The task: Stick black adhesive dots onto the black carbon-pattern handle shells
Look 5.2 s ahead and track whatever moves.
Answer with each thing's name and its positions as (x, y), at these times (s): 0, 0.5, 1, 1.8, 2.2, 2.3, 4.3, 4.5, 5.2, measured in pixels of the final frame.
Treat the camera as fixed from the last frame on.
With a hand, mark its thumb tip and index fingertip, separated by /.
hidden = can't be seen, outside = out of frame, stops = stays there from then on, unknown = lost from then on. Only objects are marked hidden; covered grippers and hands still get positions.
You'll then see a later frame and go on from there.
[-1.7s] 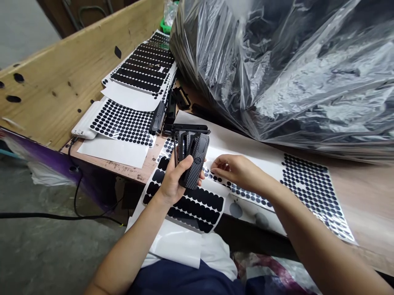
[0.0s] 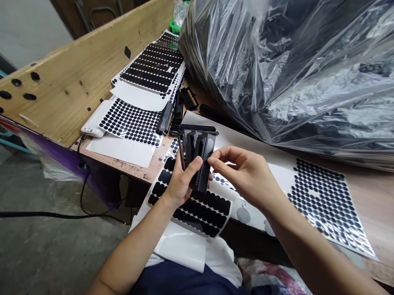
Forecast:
bunch of black carbon-pattern handle shells: (196, 159) (198, 158) (199, 160) (201, 163) (200, 163) (200, 164) (243, 185) outside hidden
black oblong sticker: hidden hidden (221, 176) (218, 145) (217, 145) (217, 145) hidden hidden hidden
left hand: (204, 154)/(197, 148) (201, 152)/(198, 149) (198, 153)/(201, 153) (204, 158)/(201, 152) (204, 158)/(201, 153) (204, 158)/(201, 152) (219, 164)/(200, 138) (220, 159)/(215, 140) (228, 180)/(218, 174)
right hand: (202, 159)/(211, 167) (209, 149)/(218, 155) (224, 172)/(225, 176) (220, 147)/(222, 152) (218, 146)/(220, 151) (217, 146)/(220, 151) (244, 157)/(239, 157) outside (274, 213)/(263, 201)

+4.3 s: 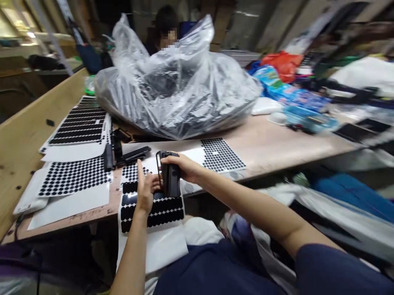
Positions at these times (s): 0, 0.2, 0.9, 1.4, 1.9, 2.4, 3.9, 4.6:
bunch of black carbon-pattern handle shells: (169, 174) (272, 207) hidden hidden hidden hidden hidden hidden
black carbon-pattern handle shell: (135, 152) (135, 152) (135, 152) (151, 164) (162, 168) stops
sheet of black oblong stickers: (152, 206) (152, 206) (152, 206) (152, 206) (152, 206) (152, 206) (147, 197) (145, 190)
left hand: (151, 170)/(142, 161) (148, 167)/(149, 158) (161, 176)/(160, 177) (152, 177)/(155, 178) (151, 170)/(152, 173) (153, 170)/(154, 173) (144, 174)/(149, 176) (144, 173)/(149, 175)
right hand: (157, 159)/(162, 160) (248, 194)/(241, 181) (186, 178)/(183, 175) (147, 159)/(147, 157) (174, 176)/(174, 178) (166, 178)/(169, 175) (172, 184)/(168, 187) (167, 178)/(168, 183)

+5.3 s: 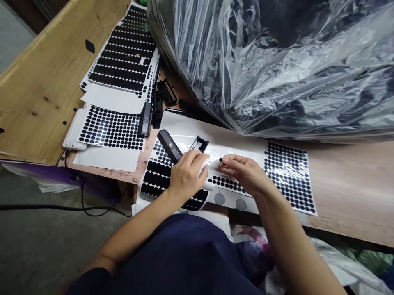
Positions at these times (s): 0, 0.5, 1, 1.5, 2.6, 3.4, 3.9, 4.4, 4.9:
black carbon-pattern handle shell: (199, 147) (201, 146) (191, 151) (194, 152) (194, 153) (195, 154) (197, 151) (192, 160) (193, 158)
black adhesive dot: (220, 160) (226, 158) (204, 157) (195, 151) (195, 152) hidden hidden hidden hidden
left hand: (206, 165)/(211, 159) (204, 152)/(201, 152) (189, 144)/(197, 153) (194, 145)/(199, 153) (193, 146)/(199, 153) (194, 145)/(198, 157) (202, 154)/(199, 162) (200, 148)/(194, 157) (192, 141)/(189, 153)
right hand: (221, 159)/(223, 163) (229, 155)/(228, 159) (205, 154)/(208, 160) (194, 149)/(199, 157) (192, 150)/(199, 155) (198, 145)/(210, 128) (204, 143)/(217, 151) (196, 166)/(208, 174) (204, 154)/(205, 164)

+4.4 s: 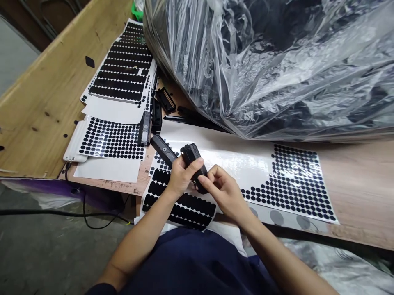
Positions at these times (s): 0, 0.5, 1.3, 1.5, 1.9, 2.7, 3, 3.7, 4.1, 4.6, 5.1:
black carbon-pattern handle shell: (195, 167) (196, 166) (196, 159) (193, 163) (184, 160) (163, 164) (162, 163) (186, 160) (194, 168) stops
sheet of black oblong stickers: (180, 203) (180, 203) (180, 203) (180, 203) (184, 202) (183, 210) (182, 208) (198, 203) stops
left hand: (203, 156)/(197, 164) (194, 149)/(192, 161) (203, 157)/(200, 158) (201, 154)/(202, 152) (177, 141)/(191, 163) (159, 153)/(168, 165) (156, 154)/(166, 168) (188, 152)/(190, 156) (191, 163)/(195, 164) stops
right hand: (200, 175)/(213, 183) (208, 162)/(209, 172) (215, 178)/(211, 174) (245, 181)/(242, 181) (208, 195)/(208, 192) (213, 181)/(204, 165) (197, 197)/(199, 197) (204, 177)/(204, 180) (213, 150)/(213, 152) (204, 154)/(208, 156) (200, 154)/(207, 155)

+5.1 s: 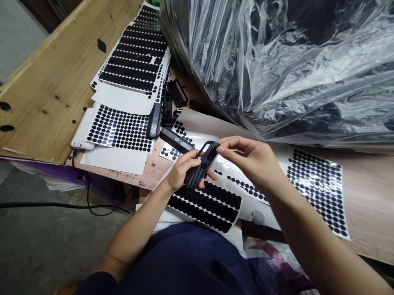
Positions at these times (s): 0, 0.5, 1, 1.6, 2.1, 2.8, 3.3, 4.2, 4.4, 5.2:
black carbon-pattern handle shell: (202, 165) (202, 165) (201, 168) (187, 153) (186, 145) (185, 144) (184, 144) (182, 142) (186, 142) (193, 147)
black carbon-pattern handle shell: (177, 142) (177, 142) (177, 142) (232, 155) (199, 161) (198, 158) (197, 158) (195, 153) (198, 158) (201, 167)
left hand: (201, 159)/(205, 160) (203, 159)/(206, 160) (210, 167)/(209, 161) (184, 146)/(200, 143) (198, 151)/(197, 143) (199, 148)/(193, 140) (198, 148)/(190, 138) (197, 146)/(193, 143) (197, 147)/(196, 147) (206, 158)/(201, 151)
right hand: (213, 150)/(219, 152) (215, 150)/(217, 151) (189, 140)/(190, 136) (255, 155)/(244, 139) (212, 163)/(211, 166) (205, 157)/(209, 162) (195, 158)/(202, 160) (209, 171)/(208, 174) (216, 177)/(217, 182) (217, 147)/(219, 151)

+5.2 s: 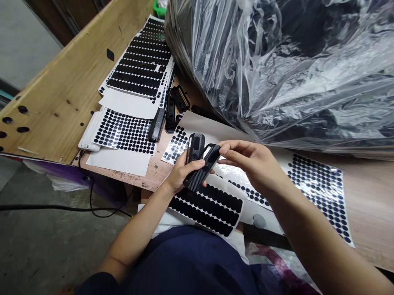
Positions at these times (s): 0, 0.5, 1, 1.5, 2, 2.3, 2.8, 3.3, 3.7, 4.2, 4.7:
black carbon-pattern handle shell: (195, 150) (195, 150) (194, 149) (191, 151) (189, 152) (184, 146) (189, 147) (182, 142) stops
black carbon-pattern handle shell: (203, 168) (201, 169) (201, 168) (196, 174) (199, 166) (198, 153) (198, 150) (191, 144) stops
black carbon-pattern handle shell: (157, 125) (157, 125) (157, 125) (157, 125) (163, 116) (218, 163) (202, 162) (197, 153) stops
black adhesive dot: hidden hidden hidden hidden hidden hidden hidden hidden (208, 152) (201, 155) (199, 155)
left hand: (207, 160)/(203, 154) (208, 160)/(202, 153) (207, 159)/(202, 152) (204, 155)/(199, 154) (204, 162)/(196, 152) (199, 150)/(196, 140) (212, 162)/(199, 141) (197, 148)/(193, 141) (198, 150)/(192, 140) (198, 152)/(192, 138) (199, 152)/(191, 144)
right hand: (218, 149)/(220, 153) (216, 150)/(218, 155) (215, 150)/(217, 152) (180, 133)/(170, 128) (158, 118)/(150, 103) (209, 135)/(222, 139) (211, 133)/(206, 141) (206, 165)/(205, 169) (205, 152)/(209, 158) (198, 156)/(205, 158) (196, 155)/(204, 157)

